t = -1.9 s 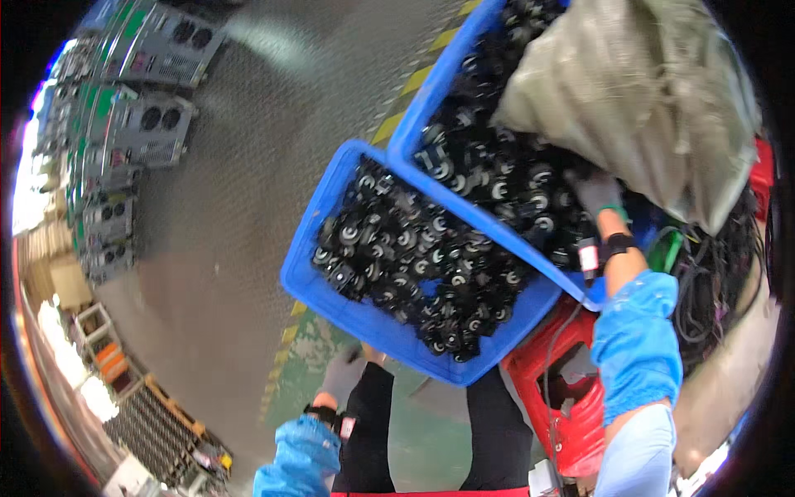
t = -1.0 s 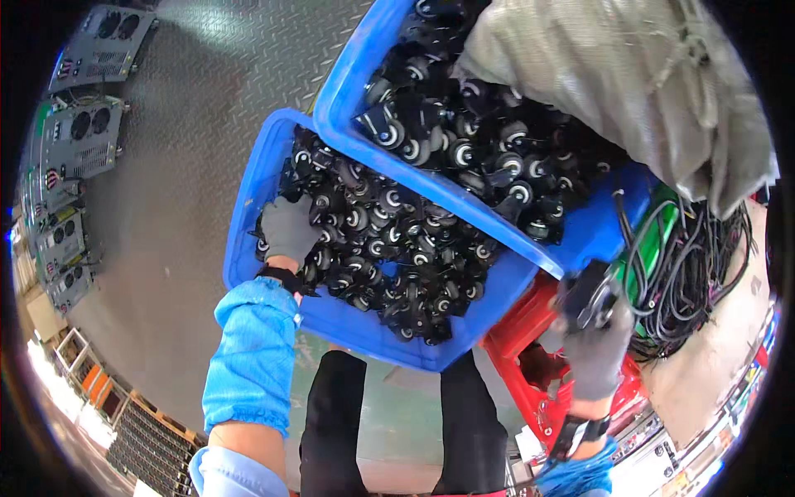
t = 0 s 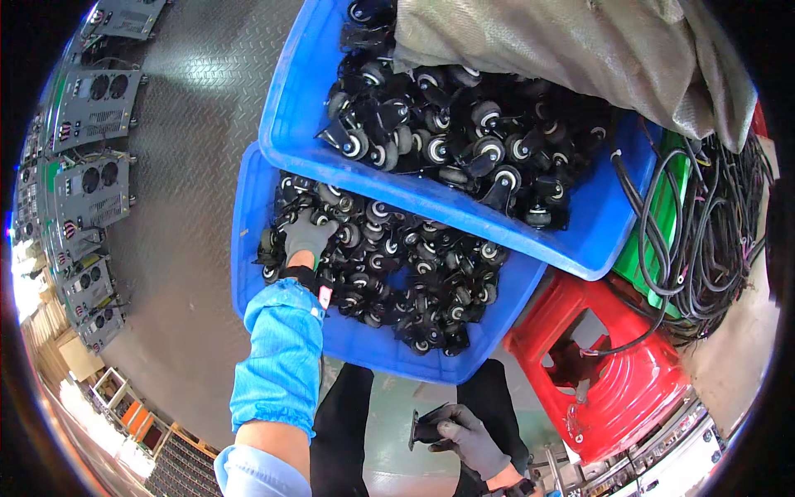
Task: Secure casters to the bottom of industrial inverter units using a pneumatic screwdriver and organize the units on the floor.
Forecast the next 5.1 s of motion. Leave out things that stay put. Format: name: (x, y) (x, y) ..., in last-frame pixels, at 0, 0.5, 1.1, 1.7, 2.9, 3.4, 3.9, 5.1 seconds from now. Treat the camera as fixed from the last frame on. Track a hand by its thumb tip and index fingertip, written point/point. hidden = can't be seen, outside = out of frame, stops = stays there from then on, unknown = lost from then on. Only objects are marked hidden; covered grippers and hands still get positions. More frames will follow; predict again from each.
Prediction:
black swivel caster: hidden (336, 338) (653, 458) hidden hidden hidden hidden hidden
left hand: (328, 227)/(307, 209) (343, 339)/(334, 329) (639, 471)/(654, 448) unknown

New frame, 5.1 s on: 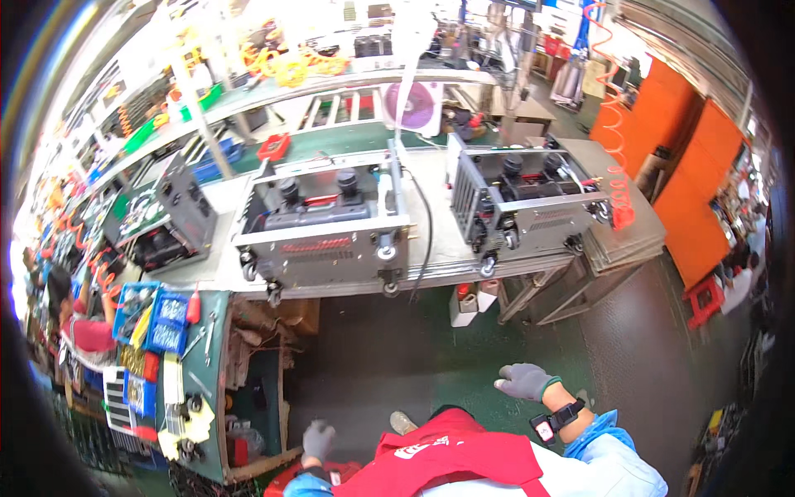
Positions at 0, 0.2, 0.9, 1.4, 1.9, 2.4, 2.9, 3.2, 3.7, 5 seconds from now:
left hand: (330, 431)/(326, 425) (336, 319)/(332, 308) (455, 190)/(459, 182) (495, 205)/(487, 209) (498, 207)/(490, 208) (491, 197)/(488, 204) (483, 202)/(484, 201) (486, 199)/(490, 198) (495, 176)/(498, 170) (271, 241)/(265, 243)
right hand: (498, 385)/(506, 380) (509, 355)/(515, 351) (506, 217)/(520, 201) (508, 213)/(519, 202) (509, 210)/(517, 206) (510, 209)/(516, 206) (511, 207)/(516, 205) (511, 208)/(517, 204) (508, 216)/(519, 205) (369, 222)/(383, 215)

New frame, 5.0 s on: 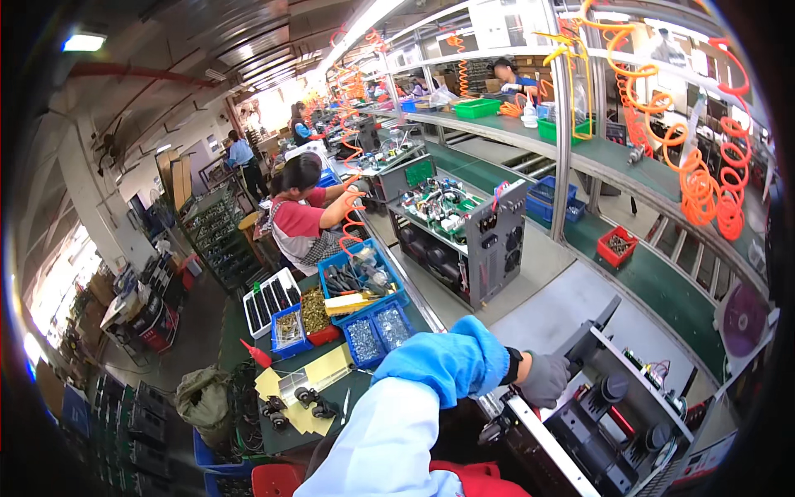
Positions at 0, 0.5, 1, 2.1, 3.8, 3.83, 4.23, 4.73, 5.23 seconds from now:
left hand: (547, 403)/(541, 395) (556, 409)/(559, 401) (541, 398)/(540, 391) (534, 405)/(528, 391) (543, 405)/(532, 389) (542, 404)/(532, 389) (527, 385)/(531, 385) (528, 387)/(541, 383) (635, 448)/(649, 432)

